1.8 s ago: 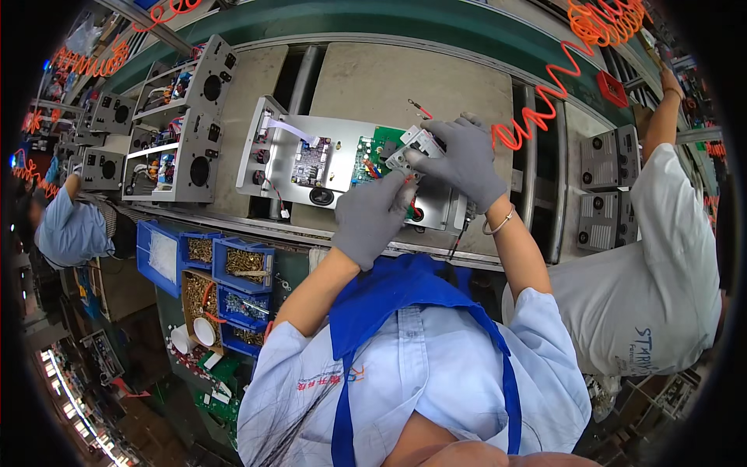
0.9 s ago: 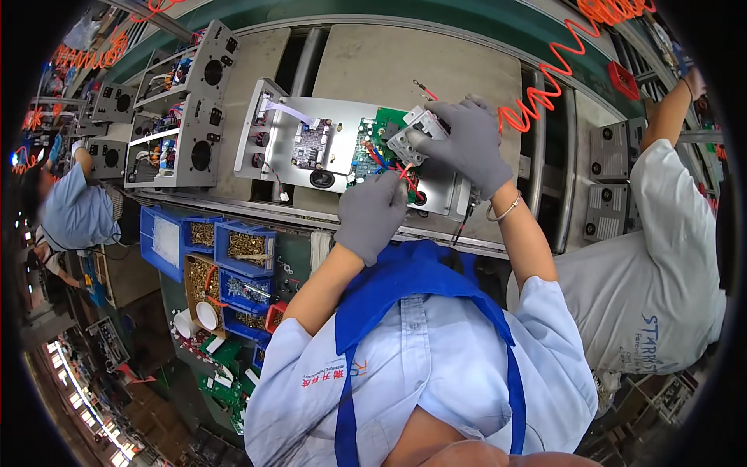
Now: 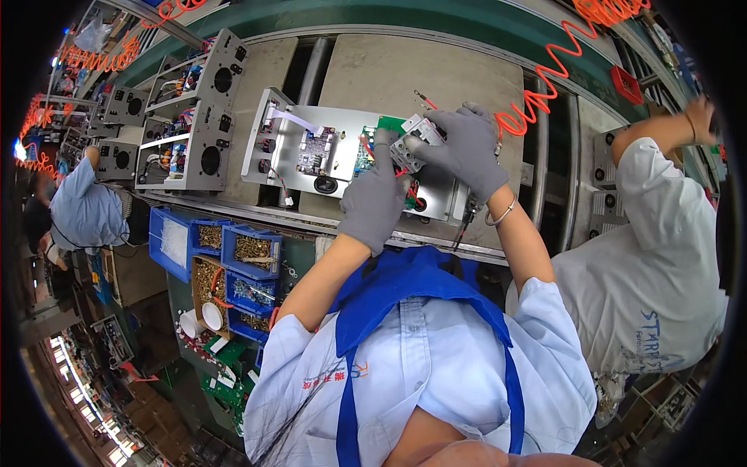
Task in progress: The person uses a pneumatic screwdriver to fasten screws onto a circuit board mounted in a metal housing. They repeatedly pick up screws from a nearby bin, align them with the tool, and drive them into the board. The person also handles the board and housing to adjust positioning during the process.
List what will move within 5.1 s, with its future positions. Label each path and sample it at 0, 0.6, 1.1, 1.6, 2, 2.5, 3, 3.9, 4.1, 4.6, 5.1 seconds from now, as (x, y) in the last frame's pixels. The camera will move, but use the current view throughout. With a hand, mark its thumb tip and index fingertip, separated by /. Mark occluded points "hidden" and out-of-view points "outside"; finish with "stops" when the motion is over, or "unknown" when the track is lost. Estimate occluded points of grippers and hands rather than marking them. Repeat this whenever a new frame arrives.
pneumatic screwdriver: (472, 205) (482, 184) (537, 167) (546, 141) (531, 142) (510, 139) (515, 88) (470, 137) (484, 135) (464, 135) (467, 138)
gray circuit breaker: (416, 142) (418, 142) (417, 141) (418, 139) (420, 138) (425, 138) (435, 143) (436, 159) (444, 157) (427, 156) (430, 158)
left hand: (407, 182)/(384, 139) (413, 173)/(387, 133) (407, 174)/(383, 134) (413, 171)/(382, 132) (413, 171)/(388, 135) (422, 170)/(394, 134) (426, 177)/(405, 134) (370, 167)/(385, 165) (396, 175)/(405, 159) (368, 169)/(359, 153) (411, 145)/(412, 135)
right hand: (412, 145)/(431, 123) (489, 160)/(515, 152) (537, 150)/(531, 132) (526, 127)/(556, 84) (492, 132)/(527, 85) (448, 145)/(473, 76) (480, 82)/(476, 53) (458, 149)/(459, 133) (466, 143)/(466, 123) (447, 150)/(453, 126) (449, 149)/(456, 127)

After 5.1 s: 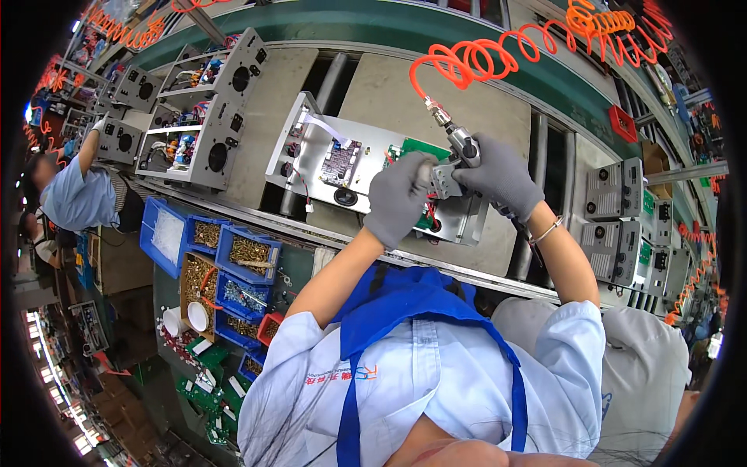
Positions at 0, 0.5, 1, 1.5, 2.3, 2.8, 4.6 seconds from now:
pneumatic screwdriver: (479, 163) (476, 166) (475, 164) (471, 166) (461, 137) (469, 136) (465, 153)
gray circuit breaker: (445, 179) (441, 179) (438, 177) (439, 178) (438, 161) (440, 155) (423, 161)
left hand: (431, 164)/(432, 156) (409, 195)/(407, 174) (407, 190)/(408, 183) (411, 191)/(411, 187) (416, 175)/(407, 154) (431, 185)/(414, 152) (327, 147)/(332, 142)
right hand: (461, 172)/(468, 153) (460, 175)/(465, 153) (456, 171)/(463, 155) (456, 173)/(461, 153) (438, 142)/(451, 135) (451, 140)/(451, 131) (443, 158)/(440, 138)

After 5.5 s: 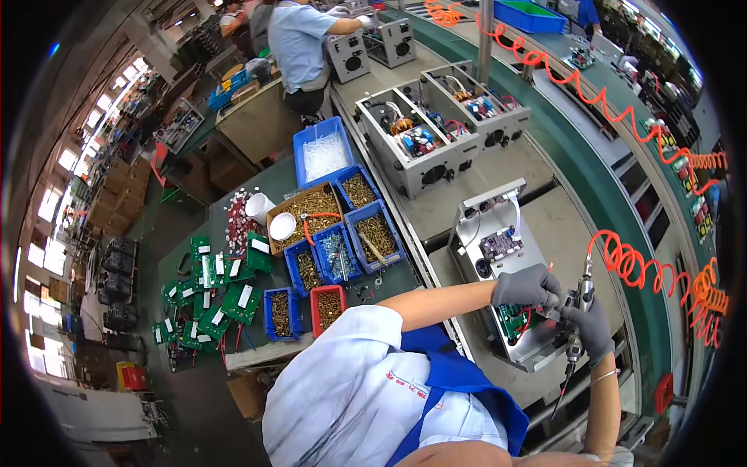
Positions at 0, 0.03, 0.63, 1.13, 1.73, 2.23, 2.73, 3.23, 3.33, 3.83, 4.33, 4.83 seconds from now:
pneumatic screwdriver: (579, 321) (579, 320) (576, 323) (574, 322) (573, 319) (573, 318) (576, 315) (645, 306) (640, 308) (628, 311) (644, 298) (573, 322)
left hand: (554, 300)/(558, 301) (553, 298)/(558, 298) (538, 301)/(545, 296) (525, 299)/(526, 297) (527, 298)/(526, 297) (533, 303)/(543, 280) (535, 312)/(545, 276) (536, 309)/(546, 274) (536, 310)/(545, 274) (535, 311)/(545, 275) (536, 320)/(548, 285) (547, 273)/(556, 261)
right hand: (566, 310)/(572, 296) (566, 310)/(572, 296) (562, 310)/(567, 305) (560, 310)/(566, 306) (559, 310)/(567, 305) (559, 310)/(568, 305) (567, 302)/(569, 297) (649, 289)/(668, 272) (641, 290)/(662, 277) (618, 290)/(644, 277) (633, 284)/(646, 264) (564, 314)/(578, 305)

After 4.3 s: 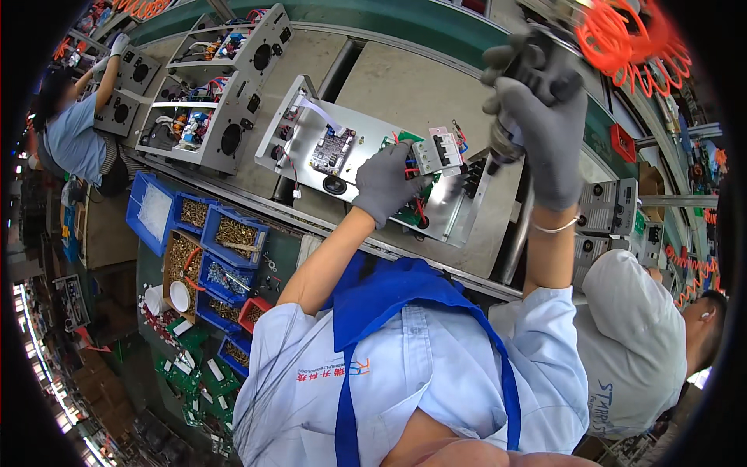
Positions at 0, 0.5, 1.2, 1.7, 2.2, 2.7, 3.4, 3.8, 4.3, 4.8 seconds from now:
pneumatic screwdriver: (531, 93) (467, 159) (468, 156) (466, 157) (463, 154) (468, 158) (558, 139) (555, 139) (537, 99) (478, 159)
red wire: hidden (396, 156) (402, 149) (405, 161) (409, 161) (412, 159) (415, 157) (415, 159) hidden hidden
left hand: (426, 183)/(411, 143) (394, 137)/(395, 117) (393, 165)/(389, 159) (383, 176)/(383, 171) (391, 173)/(389, 165) (430, 186)/(414, 143) (423, 184)/(415, 147) (425, 182)/(415, 147) (433, 183)/(419, 153) (416, 160)/(410, 153)
right hand: (500, 86)/(504, 52) (449, 160)/(459, 139) (449, 159)/(454, 136) (448, 159)/(456, 133) (451, 158)/(456, 132) (453, 159)/(457, 135) (552, 113)/(572, 95) (546, 115)/(570, 95) (514, 88)/(511, 79) (451, 159)/(464, 142)

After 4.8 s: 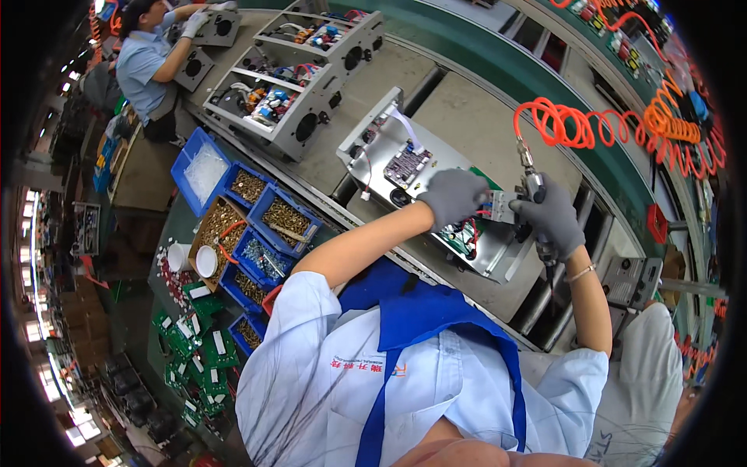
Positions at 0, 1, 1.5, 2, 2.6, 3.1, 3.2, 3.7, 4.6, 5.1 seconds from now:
pneumatic screwdriver: (538, 210) (552, 216) (560, 218) (566, 220) (601, 215) (598, 222) (597, 221) (616, 211) (541, 252) (601, 267)
gray circuit breaker: (503, 207) (499, 207) (499, 207) (507, 205) (503, 207) (502, 208) (503, 208) (504, 207) (517, 217) (509, 249)
metal housing with circuit boards: (434, 190) (434, 190) (434, 190) (434, 190) (434, 190) (434, 190) (434, 190) (434, 190) (434, 190) (463, 200)
left hand: (482, 198)/(477, 190) (469, 196)/(477, 193) (475, 196)/(480, 191) (482, 221)/(487, 187) (480, 220)/(489, 186) (478, 220)/(489, 187) (479, 220)/(489, 187) (484, 224)/(487, 185) (498, 239)/(525, 197) (492, 270)/(518, 228)
right hand: (516, 205)/(529, 192) (513, 207)/(522, 193) (512, 207)/(519, 195) (524, 196)/(527, 187) (613, 197)/(628, 183) (609, 202)/(627, 191) (609, 202)/(626, 192) (640, 199)/(648, 181) (509, 238)/(520, 227) (460, 279)/(491, 261)

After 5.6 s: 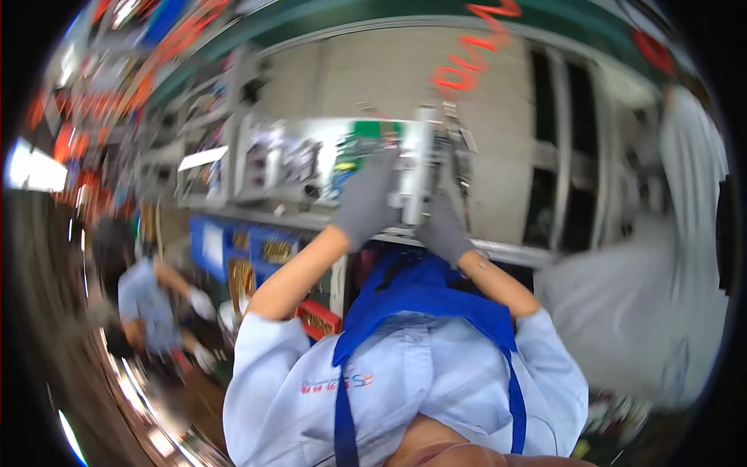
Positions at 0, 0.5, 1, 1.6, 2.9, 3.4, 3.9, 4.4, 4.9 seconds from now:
pneumatic screwdriver: (459, 158) hidden hidden hidden (382, 126) (446, 194) (493, 197) (515, 189) (542, 197)
gray circuit breaker: (403, 181) (380, 166) (380, 166) (380, 166) (380, 166) (380, 166) (380, 166) (374, 168) (369, 171)
metal housing with circuit boards: (336, 163) (358, 143) (345, 152) (314, 164) stops
left hand: (411, 204)/(405, 150) (330, 254)/(308, 235) (286, 335)/(282, 332) (311, 338)/(309, 344) (230, 228)/(232, 220) (307, 197)/(328, 185) (332, 176)/(353, 174) (347, 150)/(368, 160) (361, 198)/(371, 133)
right hand: (417, 224)/(433, 190) (468, 169)/(474, 149) (477, 134)/(484, 120) (481, 129)/(487, 125) (322, 130)/(321, 61) (449, 214)/(461, 145) (522, 211)/(543, 158) (556, 206)/(574, 163) (581, 202)/(588, 181)

